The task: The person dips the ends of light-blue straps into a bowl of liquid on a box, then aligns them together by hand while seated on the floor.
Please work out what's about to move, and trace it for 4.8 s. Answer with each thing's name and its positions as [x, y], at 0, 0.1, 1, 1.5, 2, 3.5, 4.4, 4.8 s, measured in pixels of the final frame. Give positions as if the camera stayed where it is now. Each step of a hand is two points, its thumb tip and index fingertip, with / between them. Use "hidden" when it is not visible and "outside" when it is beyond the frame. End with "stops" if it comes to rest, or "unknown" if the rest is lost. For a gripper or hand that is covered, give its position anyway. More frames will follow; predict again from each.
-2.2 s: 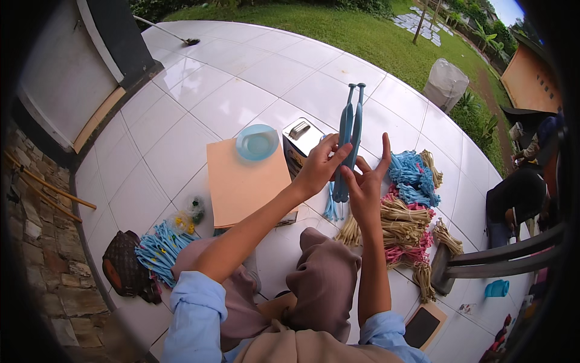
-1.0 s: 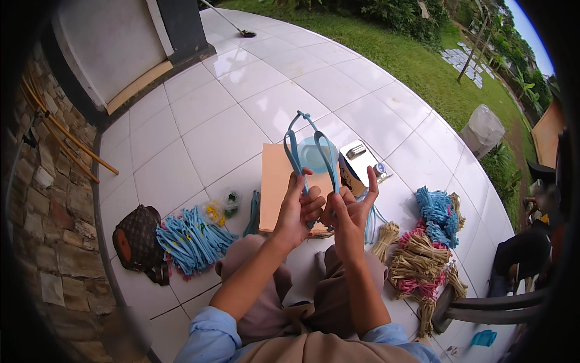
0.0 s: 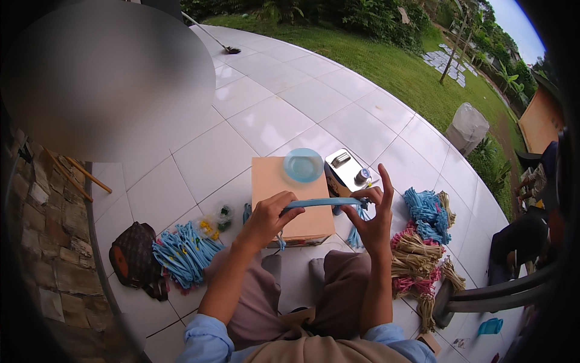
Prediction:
pair of light-blue sandal straps: [322, 202] [324, 197] [305, 175] [348, 184] [343, 186] [325, 191] [322, 190] [319, 190]
left hand: [304, 211]/[295, 206] [304, 206]/[294, 204] [308, 194]/[310, 184] [299, 206]/[296, 190] [317, 181]/[324, 176] [292, 201]/[305, 192] stops
right hand: [341, 209]/[376, 167] [351, 201]/[393, 164] [315, 200]/[337, 181] [356, 175]/[381, 158] [348, 183]/[349, 146] [328, 202]/[342, 181] [329, 206]/[327, 178] [331, 204]/[307, 172]

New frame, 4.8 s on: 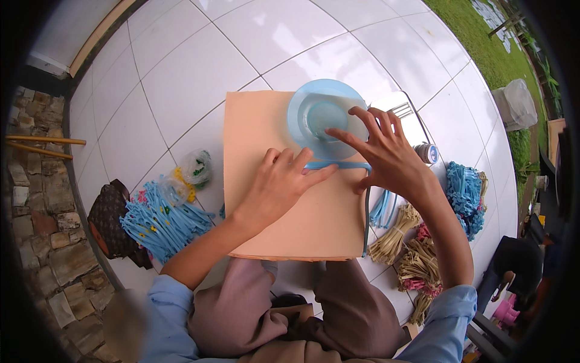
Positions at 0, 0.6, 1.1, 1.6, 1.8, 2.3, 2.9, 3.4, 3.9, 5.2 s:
pair of light-blue sandal straps: [351, 165] [351, 166] [357, 171] [356, 166] [357, 170] [354, 168] [353, 167] [357, 165] [356, 165] [343, 233]
translucent blue bowl: [326, 119] [330, 123] [330, 126] [329, 126] [331, 126] [333, 122] [339, 122] stops
left hand: [305, 178]/[333, 166] [306, 178]/[334, 165] [304, 176]/[330, 168] [302, 175]/[332, 167] [301, 176]/[332, 167] [303, 175]/[336, 165] [303, 175]/[335, 165] [303, 175]/[333, 165] [302, 176]/[333, 164] [254, 215]/[243, 199]
right hand: [364, 186]/[334, 130] [363, 190]/[334, 134] [350, 169]/[336, 140] [359, 151]/[358, 127] [356, 165]/[358, 137] [352, 168]/[357, 136] [359, 170]/[364, 142] [353, 192]/[353, 166] [348, 190]/[347, 164] [418, 243]/[456, 227]

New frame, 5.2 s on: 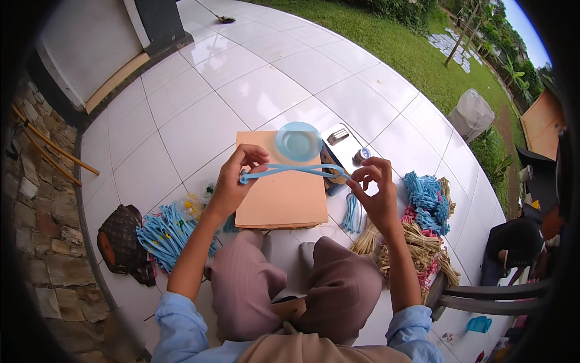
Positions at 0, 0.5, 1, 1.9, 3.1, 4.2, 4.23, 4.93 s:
pair of light-blue sandal straps: [299, 169] [275, 210] [349, 167] [330, 179] [367, 190] [309, 167] [310, 168] [340, 158]
left hand: [259, 166]/[256, 153] [300, 186]/[292, 182] [306, 176]/[292, 160] [311, 174]/[318, 160] [286, 167]/[282, 117] [271, 149]/[279, 117] [271, 149]/[279, 118] [287, 159]/[333, 171]
right hand: [349, 181]/[364, 163] [315, 136]/[321, 116] [341, 162]/[348, 112] [349, 158]/[339, 137] [374, 176]/[350, 186] [344, 187]/[338, 164] [346, 187]/[341, 165] [360, 141]/[360, 103]

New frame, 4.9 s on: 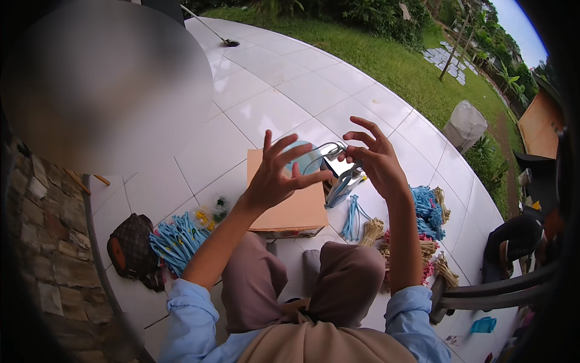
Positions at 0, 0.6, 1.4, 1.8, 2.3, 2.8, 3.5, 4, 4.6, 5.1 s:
pair of light-blue sandal straps: [335, 163] [348, 147] [337, 143] [328, 153] [354, 131] [344, 175] [325, 164] [355, 188] [367, 174] [359, 169]
left hand: [295, 166]/[330, 172] [329, 162]/[353, 178] [307, 149]/[303, 146] [313, 156]/[308, 161] [262, 142]/[261, 133] [302, 161]/[292, 166] [326, 172]/[342, 211] [349, 132]/[356, 122] [349, 190]/[348, 183] [342, 189]/[347, 194]
right hand: [350, 150]/[351, 121] [349, 131]/[341, 116] [370, 142]/[368, 123] [354, 150]/[360, 132] [360, 142]/[351, 138] [341, 192]/[333, 153] [347, 127]/[347, 123] [348, 161]/[360, 124] [383, 138]/[370, 151] [388, 141]/[372, 112]

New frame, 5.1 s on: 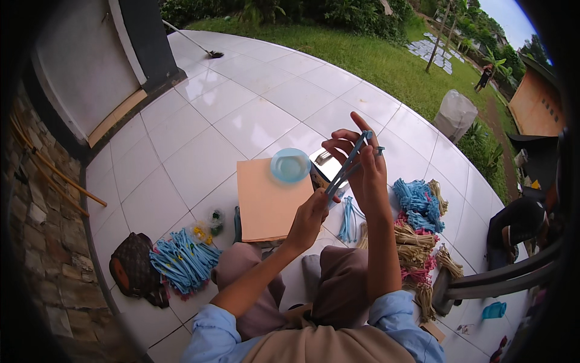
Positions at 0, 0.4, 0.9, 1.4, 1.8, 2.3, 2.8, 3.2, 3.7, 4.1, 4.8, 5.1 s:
pair of light-blue sandal straps: [343, 174] [318, 171] [334, 191] [316, 181] [308, 167] [353, 175] [332, 201] [321, 204] [316, 191] stops
left hand: [328, 195]/[335, 199] [314, 188]/[321, 197] [311, 181]/[308, 173] [327, 174]/[326, 163] [303, 143]/[301, 135] [305, 153]/[298, 132] [281, 202]/[280, 190] [279, 205]/[278, 198] [277, 203]/[285, 195] [273, 203]/[284, 195] [281, 203]/[291, 198] [279, 204]/[293, 199]
right hand: [367, 144]/[351, 115] [319, 177]/[319, 145] [340, 154]/[327, 137] [311, 182]/[325, 138] [313, 189]/[311, 158] [372, 160]/[362, 154] [342, 200]/[338, 188] [327, 204]/[324, 199] [320, 184]/[321, 180] stops

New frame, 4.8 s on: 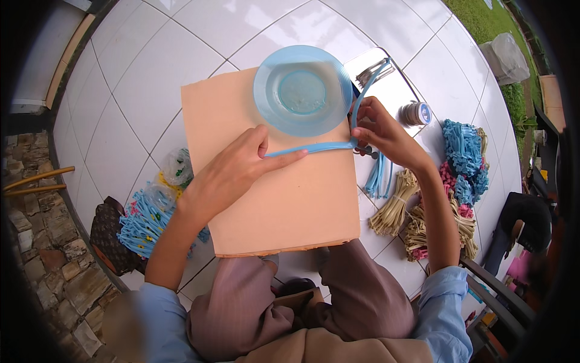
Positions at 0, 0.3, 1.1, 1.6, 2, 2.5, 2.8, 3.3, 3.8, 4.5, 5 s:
pair of light-blue sandal straps: [347, 144] [350, 146] [343, 146] [334, 147] [332, 148] [327, 149] [323, 149] [329, 148] [330, 148] [359, 157] outside
left hand: [280, 169]/[301, 158] [277, 170]/[306, 161] [286, 184]/[307, 156] [304, 184]/[319, 155] stops
right hand: [353, 127]/[352, 112] [354, 129]/[355, 114] [350, 138]/[356, 105] [356, 126]/[328, 97] [319, 114]/[306, 103] [316, 142]/[300, 111] [314, 144]/[302, 114] [356, 166]/[339, 145] [352, 164]/[335, 147] [361, 160]/[379, 140] unknown

